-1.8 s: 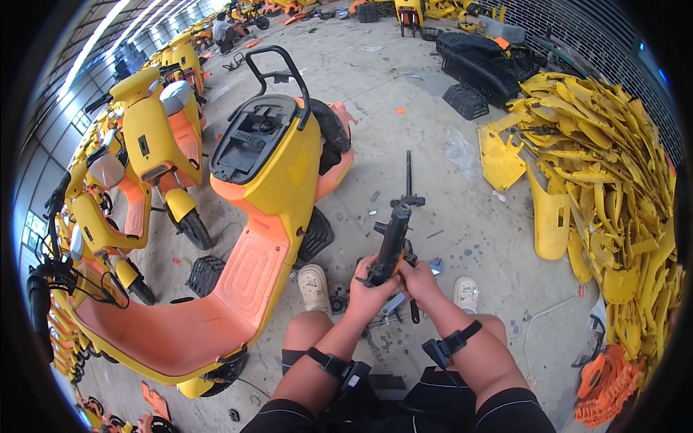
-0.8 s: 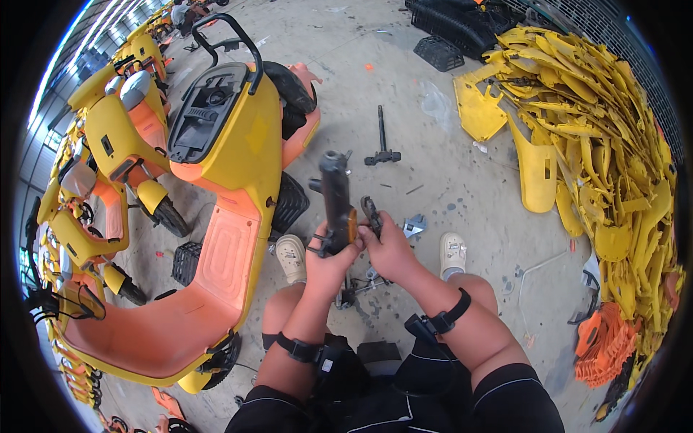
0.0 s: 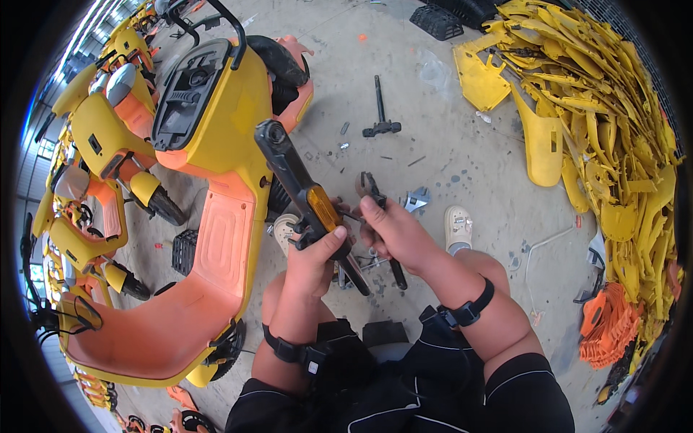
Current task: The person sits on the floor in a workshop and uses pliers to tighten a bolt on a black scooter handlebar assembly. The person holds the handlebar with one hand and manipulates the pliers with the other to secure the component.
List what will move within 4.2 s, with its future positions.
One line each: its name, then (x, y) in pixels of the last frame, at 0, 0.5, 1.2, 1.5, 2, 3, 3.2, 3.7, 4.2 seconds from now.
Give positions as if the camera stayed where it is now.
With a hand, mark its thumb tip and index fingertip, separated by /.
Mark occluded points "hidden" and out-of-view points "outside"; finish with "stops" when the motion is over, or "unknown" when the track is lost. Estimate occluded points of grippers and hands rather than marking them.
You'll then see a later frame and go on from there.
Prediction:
black fork leg with amber reflector: (314, 208) (310, 227) (321, 227) (322, 228) (325, 228) (304, 227) (307, 227) (358, 281) (341, 255)
black-handled pliers wrench: (382, 225) (389, 223) (390, 227) (389, 234) (390, 237) (387, 237) (374, 239) (389, 264) (402, 253)
left hand: (343, 231)/(334, 203) (317, 234)/(325, 210) (329, 232)/(338, 212) (332, 235)/(339, 213) (334, 237)/(343, 215) (356, 249)/(328, 208) (355, 245)/(324, 208) (336, 273)/(347, 239) (348, 276)/(346, 241)
right hand: (364, 200)/(358, 220) (398, 237)/(387, 208) (382, 248)/(385, 212) (383, 241)/(383, 230) (384, 238)/(384, 233) (374, 251)/(384, 233) (376, 247)/(376, 253) (385, 281)/(389, 275) (394, 264)/(400, 244)

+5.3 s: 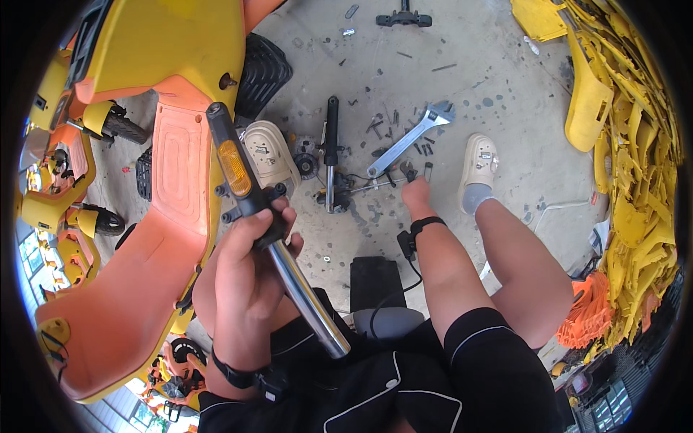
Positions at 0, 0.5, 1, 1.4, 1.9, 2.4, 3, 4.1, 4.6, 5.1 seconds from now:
black fork leg with amber reflector: (261, 220) (234, 186) (228, 178) (245, 181) (328, 125) (333, 173) (309, 189) (342, 113) (361, 87) (387, 99)
black-handled pliers wrench: (409, 175) hidden hidden hidden (423, 216) stops
small hex key: hidden hidden hidden hidden (440, 159) (394, 193) hidden hidden hidden hidden
left hand: (264, 212)/(276, 198) (250, 199)/(254, 183) (239, 187)/(246, 178) (254, 188)/(265, 175) (355, 148)/(352, 138) (371, 207)/(367, 189) (357, 219)/(354, 197) (374, 158)/(335, 123) (376, 135)/(342, 100) (395, 146)/(361, 111)
right hand: (406, 182)/(414, 181) (386, 133)/(386, 129) (381, 129)/(378, 125) (366, 130)/(371, 131) (442, 183)/(451, 158) (404, 212)/(408, 199) (395, 224)/(401, 210) (389, 135)/(394, 126) (392, 106)/(395, 101) (406, 116)/(403, 115)

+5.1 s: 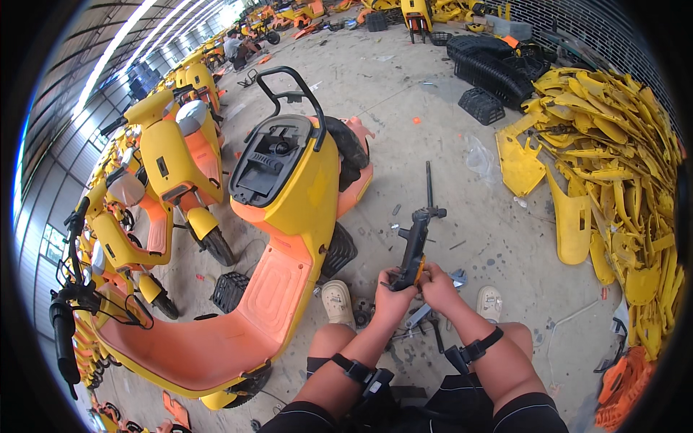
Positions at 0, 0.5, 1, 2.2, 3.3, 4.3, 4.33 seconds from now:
black fork leg with amber reflector: (410, 265) (404, 267) (401, 259) (407, 273) (388, 323) (398, 267) (397, 266)
small hex key: hidden hidden hidden hidden (399, 293) (418, 268) (418, 268)
left hand: (414, 286)/(399, 271) (412, 289)/(397, 274) (409, 282)/(395, 267) (408, 293)/(394, 274) (392, 319)/(391, 293) (409, 282)/(414, 278) (408, 281)/(413, 279)
right hand: (420, 273)/(420, 274) (420, 275)/(423, 279) (415, 270)/(417, 265) (415, 282)/(411, 283) (401, 297)/(398, 302) (420, 272)/(423, 264) (420, 273)/(422, 265)

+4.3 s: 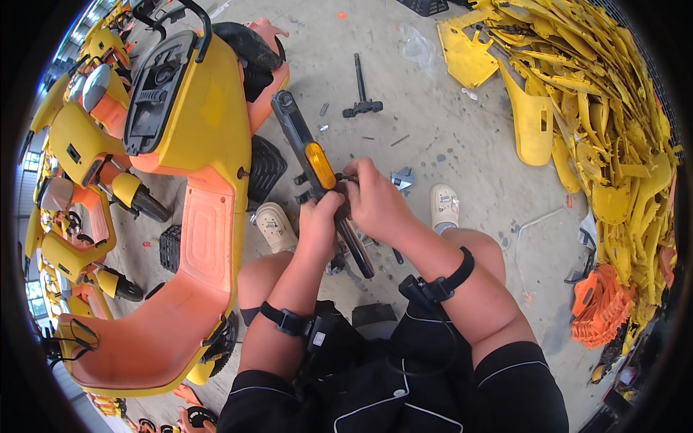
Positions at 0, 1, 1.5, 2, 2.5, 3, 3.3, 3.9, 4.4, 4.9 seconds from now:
black fork leg with amber reflector: (321, 179) (300, 229) (282, 247) (292, 221) (296, 218) (305, 220) (312, 222) (318, 215) (315, 204) (311, 199)
black-handled pliers wrench: (397, 255) (397, 255) (376, 223) (319, 250) (194, 344) (204, 350) (189, 372) (158, 409) (236, 420) outside
small hex key: (348, 178) (318, 222) (305, 241) (312, 205) hidden hidden hidden hidden hidden hidden
left hand: (339, 196)/(346, 191) (307, 216)/(318, 222) (296, 249)/(303, 250) (308, 215)/(314, 229) (317, 211)/(322, 230) (327, 211)/(330, 227) (332, 213)/(335, 231) (333, 209)/(342, 221) (331, 209)/(338, 218) (336, 215)/(338, 220)
right hand: (351, 183)/(353, 173) (405, 249)/(410, 249) (394, 239)/(397, 237) (378, 210)/(378, 211) (356, 234)/(360, 249) (363, 233)/(367, 247) (359, 236)/(372, 251) (352, 227)/(361, 245) (351, 209)/(352, 237) (357, 208)/(352, 246)

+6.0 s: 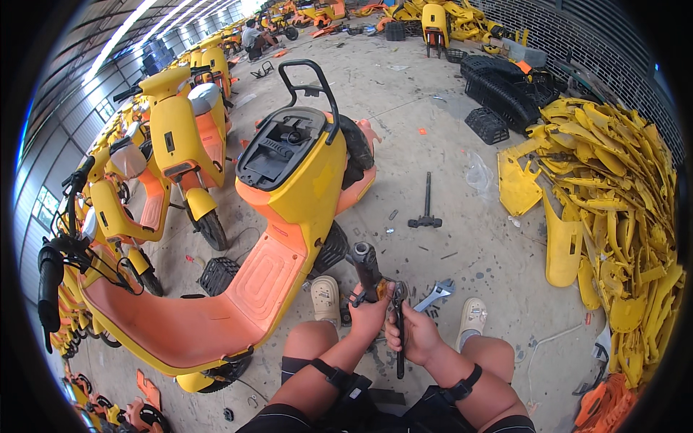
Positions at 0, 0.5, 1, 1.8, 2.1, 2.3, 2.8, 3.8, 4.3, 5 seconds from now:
black fork leg with amber reflector: (370, 279) (361, 274) (355, 274) (372, 283) (373, 284) (374, 284) (378, 285) (382, 285) (381, 277) (379, 285)
black-handled pliers wrench: (400, 325) (401, 329) (412, 300) (409, 296) (410, 296) (410, 294) (409, 296) (409, 296) (411, 292) (406, 318)
left hand: (393, 284)/(382, 285) (387, 280)/(378, 285) (374, 276)/(375, 283) (385, 280)/(387, 288) unknown
right hand: (407, 301)/(393, 320) (405, 306)/(393, 327) (414, 304)/(417, 319) (408, 301)/(417, 311) (410, 301)/(418, 313) (408, 300)/(416, 313) (410, 301)/(412, 311) (409, 300)/(411, 316) (410, 292)/(409, 310) (414, 291)/(400, 316)

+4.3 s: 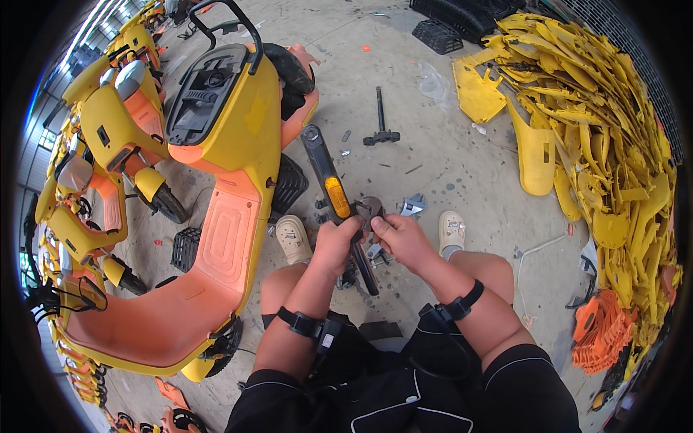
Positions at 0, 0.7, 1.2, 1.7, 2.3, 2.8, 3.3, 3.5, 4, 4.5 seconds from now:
black fork leg with amber reflector: (339, 206) (338, 215) (327, 211) (310, 216) (322, 212) (324, 206) (330, 197) (331, 198) (331, 197) (330, 209)
black-handled pliers wrench: (375, 216) (375, 249) (370, 252) (371, 241) (372, 221) (365, 218) (362, 202) (363, 203) (365, 203) (371, 223)
left hand: (358, 218)/(362, 218) (358, 216)/(342, 210) (353, 211)/(343, 217) (320, 201)/(330, 211) (339, 200)/(346, 210) (338, 195)/(346, 206) (342, 191)/(352, 198) (344, 193)/(354, 197) (345, 192)/(357, 198) (344, 202)/(359, 214)
right hand: (374, 217)/(378, 238) (378, 216)/(368, 248) (370, 223)/(359, 252) (366, 229)/(361, 250) (374, 228)/(378, 239) (370, 221)/(376, 235) (366, 206)/(371, 219) (366, 204)/(371, 216) (362, 205)/(365, 223) (362, 216)/(364, 237)

